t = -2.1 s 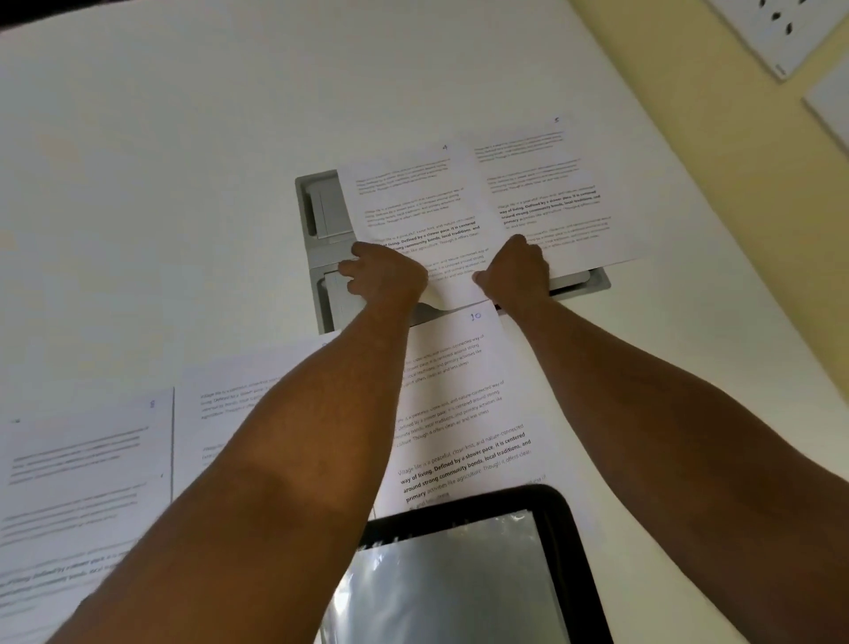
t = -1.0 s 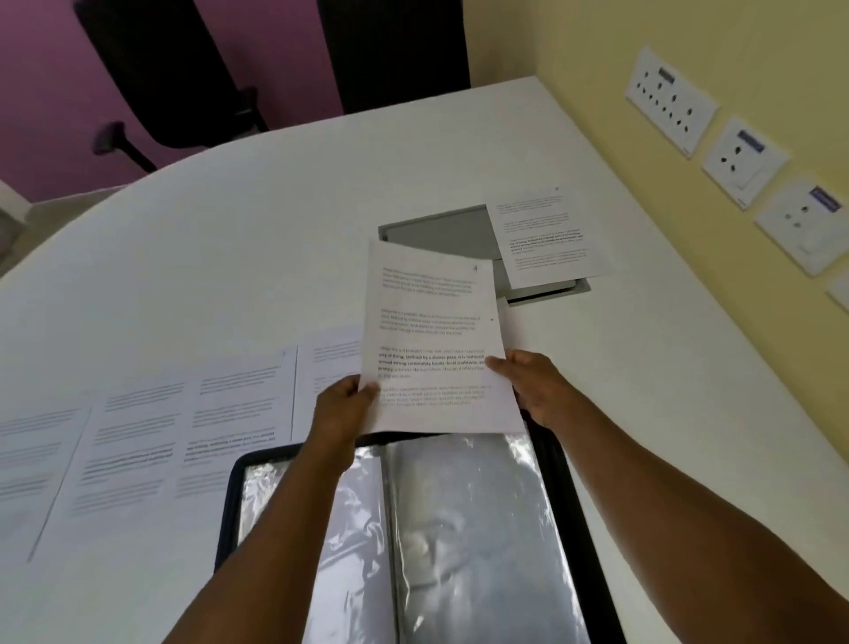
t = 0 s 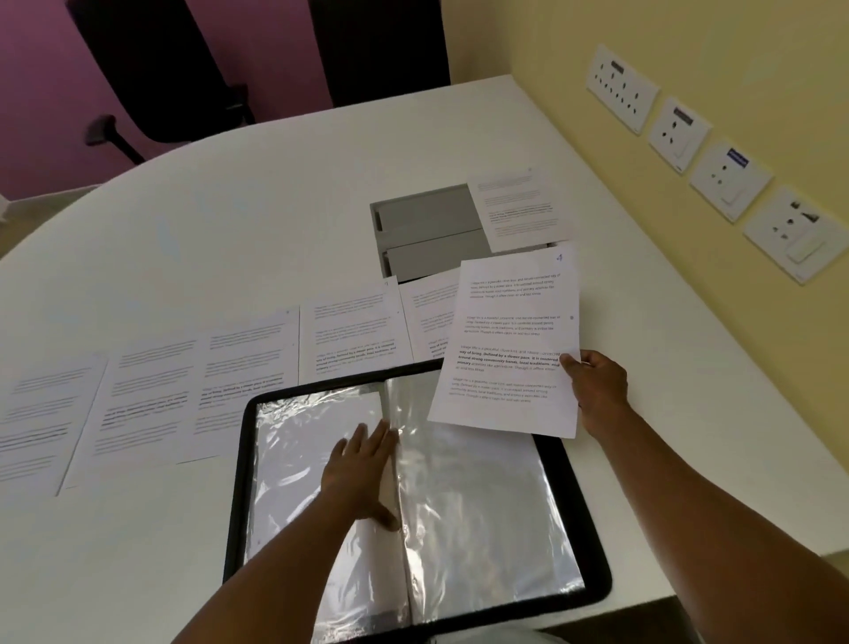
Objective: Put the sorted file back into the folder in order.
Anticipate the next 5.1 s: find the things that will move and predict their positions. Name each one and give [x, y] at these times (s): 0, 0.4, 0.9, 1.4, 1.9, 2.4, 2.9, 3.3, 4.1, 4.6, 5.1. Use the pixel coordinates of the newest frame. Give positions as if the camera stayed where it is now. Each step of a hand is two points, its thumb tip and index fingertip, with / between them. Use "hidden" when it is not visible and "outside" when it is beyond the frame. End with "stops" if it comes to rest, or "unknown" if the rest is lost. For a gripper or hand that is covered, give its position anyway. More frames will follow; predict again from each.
printed sheet numbered 4: [511, 340] [503, 334] [523, 305] [513, 292] [532, 283] [546, 280] [483, 238] [439, 274] [436, 300] [441, 312] [440, 337]
left hand: [398, 525]/[392, 426] [409, 496]/[390, 418] [420, 378]/[418, 363] [429, 393]/[420, 391] [434, 384]/[440, 378] [442, 370]/[443, 374] [446, 371]/[447, 379] [447, 367]/[449, 371] [405, 379]/[412, 377] stops
right hand: [562, 355]/[563, 355] [552, 348]/[554, 350] [565, 321]/[568, 322] [549, 311]/[550, 310] [564, 310]/[565, 307] [575, 310]/[576, 311] [505, 284]/[506, 281] [474, 306]/[474, 299] [481, 315]/[478, 305] [485, 325]/[481, 324] [484, 352]/[477, 349]

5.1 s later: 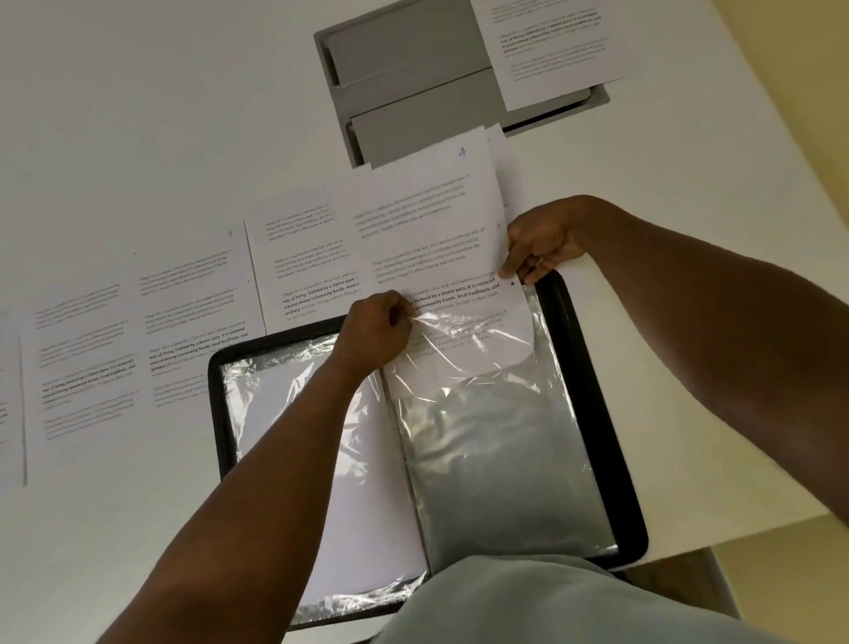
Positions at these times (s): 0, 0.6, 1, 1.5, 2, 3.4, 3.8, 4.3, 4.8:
printed sheet numbered 4: [442, 263] [442, 270] [445, 261] [452, 287] [475, 350] [493, 428] [473, 456] [316, 562] [301, 491]
black folder with clear plastic sleeves: [405, 445] [404, 442] [406, 442] [405, 442] [405, 444] [405, 461] [406, 473] [400, 517] [406, 458]
left hand: [400, 319]/[410, 315] [409, 313]/[413, 316] [441, 310]/[444, 315] [439, 305]/[443, 309] [437, 304]/[440, 308] [428, 331]/[409, 292] [401, 393]/[384, 368] [313, 450]/[318, 404] [236, 468]/[238, 464]
right hand: [503, 281]/[494, 276] [489, 263]/[485, 256] [474, 229]/[479, 236] [475, 244]/[480, 247] [501, 288]/[505, 279] [512, 310]/[523, 314] [478, 365]/[471, 371] [273, 406]/[284, 442] [348, 464]/[339, 428]

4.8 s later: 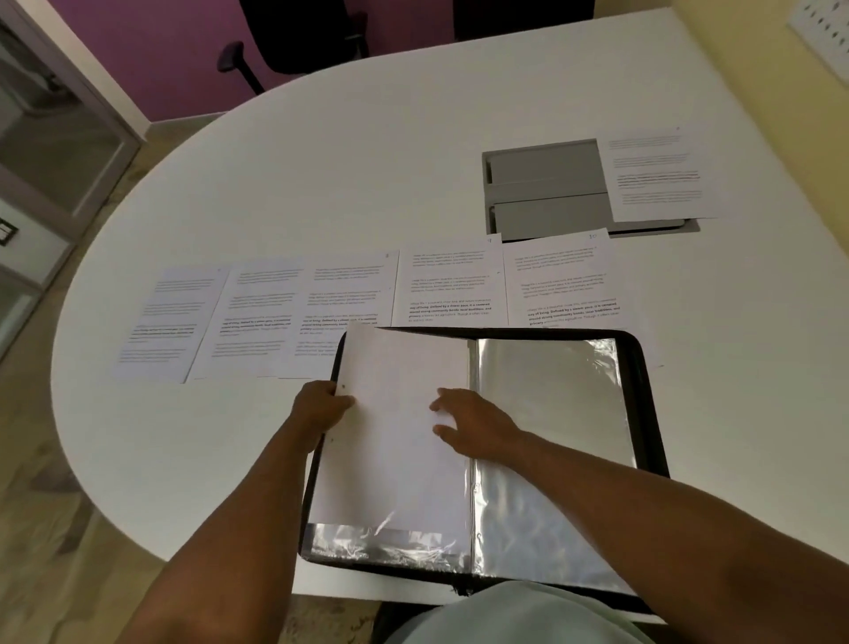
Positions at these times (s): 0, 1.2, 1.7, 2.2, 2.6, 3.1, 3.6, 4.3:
printed sheet numbered 4: [398, 428] [385, 407] stops
printed sheet numbered 5: [655, 173] [655, 173] [655, 173] [655, 173] [655, 168] [664, 162] [649, 199] [556, 315]
left hand: [350, 402]/[350, 402] [490, 365]/[476, 336] [586, 266]/[570, 250] [649, 191]/[616, 186] [655, 192]/[612, 180] [635, 177]/[634, 173] [597, 219]/[599, 215] [498, 351]/[502, 338]
right hand: [435, 425]/[432, 401] [533, 368]/[540, 351] [638, 257]/[646, 250] [684, 197]/[700, 193] [685, 194]/[733, 184] [697, 198]/[722, 199] [690, 249]/[694, 256] [614, 365]/[612, 362]

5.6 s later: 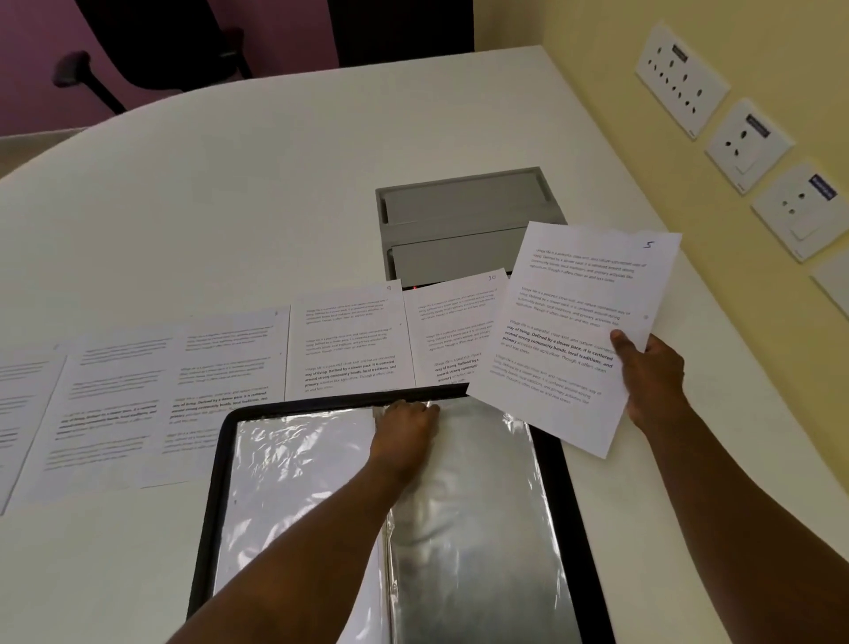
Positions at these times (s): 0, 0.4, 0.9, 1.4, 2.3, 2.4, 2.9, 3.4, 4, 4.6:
printed sheet numbered 5: [574, 335] [571, 323] [600, 291] [548, 217] [456, 316] [456, 317] [453, 318] [449, 331] [434, 354] [455, 401]
left hand: [423, 438]/[425, 432] [439, 410]/[438, 405] [440, 399]/[441, 402] [436, 402]/[436, 402] [436, 404]/[436, 403] [429, 411]/[432, 402] [421, 402]/[425, 394] [416, 399]/[420, 395] [411, 403]/[416, 403] [411, 404]/[418, 404]
right hand: [616, 332]/[616, 329] [615, 322]/[613, 319] [633, 302]/[631, 299] [569, 254]/[568, 250] [491, 319]/[486, 317] [493, 318]/[488, 316] [488, 320]/[486, 317] [485, 329]/[486, 323] [477, 349]/[469, 340] [478, 359]/[469, 350]

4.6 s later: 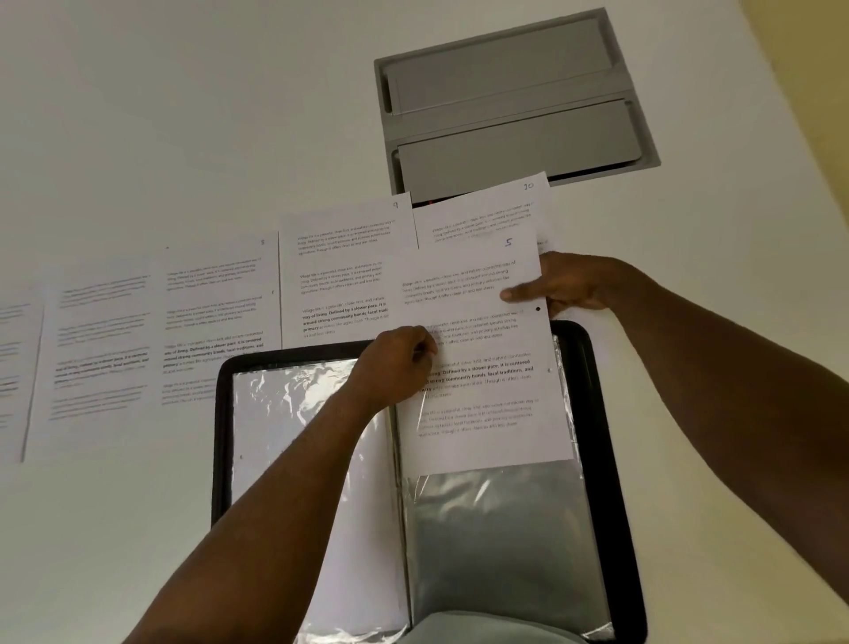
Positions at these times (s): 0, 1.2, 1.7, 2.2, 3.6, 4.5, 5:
printed sheet numbered 5: [478, 348] [490, 457] [492, 496] stops
printed sheet numbered 6: [16, 369] [16, 369] [16, 369] [16, 369] [16, 369] [17, 369] outside
black folder with clear plastic sleeves: [403, 489] [403, 487] [405, 490] [396, 439] stops
left hand: [425, 356]/[433, 355] [422, 353]/[428, 351] [426, 358]/[432, 344] [401, 408]/[385, 370] outside outside outside
right hand: [506, 301]/[496, 287] [478, 335]/[472, 335] [477, 321]/[490, 331] [438, 371]/[444, 357] outside outside/[32, 423] outside

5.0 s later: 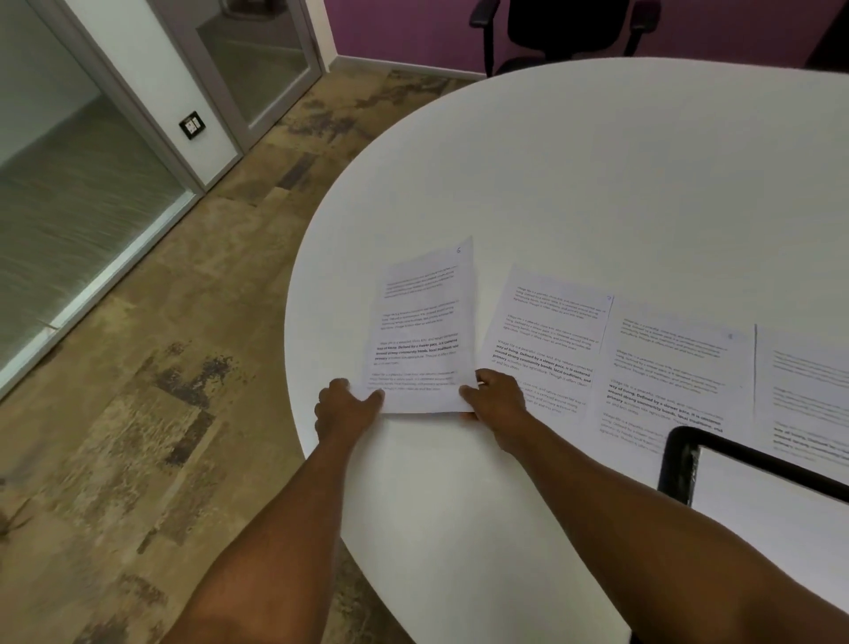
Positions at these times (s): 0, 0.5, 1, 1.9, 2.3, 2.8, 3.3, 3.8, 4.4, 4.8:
printed sheet numbered 6: [424, 332] [550, 357] [834, 481] outside [833, 410] [811, 326] [816, 370] outside outside outside
black folder with clear plastic sleeves: [776, 544] [776, 544] [776, 544] [776, 544] outside outside outside outside outside outside
left hand: [382, 391]/[345, 384] [489, 409]/[498, 401] [803, 560]/[805, 545] outside [825, 491]/[823, 468] [787, 432]/[788, 409] [789, 465]/[795, 444] outside outside outside
right hand: [463, 390]/[462, 380] [639, 455]/[634, 432] outside outside outside outside outside outside outside outside

